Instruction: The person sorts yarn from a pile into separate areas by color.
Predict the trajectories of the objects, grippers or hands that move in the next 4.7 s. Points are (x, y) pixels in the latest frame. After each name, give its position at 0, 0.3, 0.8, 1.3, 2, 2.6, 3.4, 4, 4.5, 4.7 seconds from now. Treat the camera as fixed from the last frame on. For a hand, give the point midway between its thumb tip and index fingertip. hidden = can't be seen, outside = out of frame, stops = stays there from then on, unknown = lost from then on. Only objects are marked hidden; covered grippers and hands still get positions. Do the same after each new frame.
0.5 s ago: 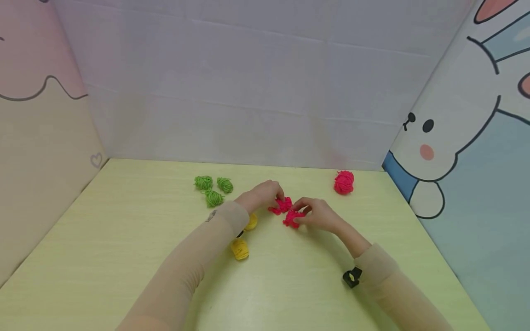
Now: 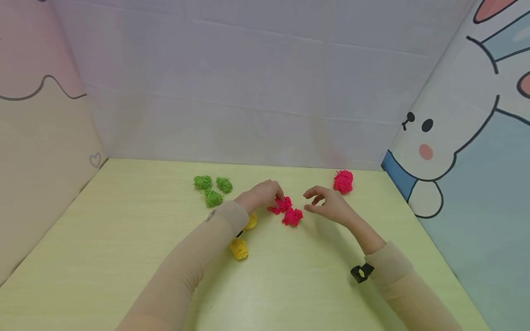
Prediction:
right hand: (303, 203) (314, 191) (328, 180) (339, 175) (343, 176) (342, 177) (346, 181) (346, 182) (344, 179) (343, 178)

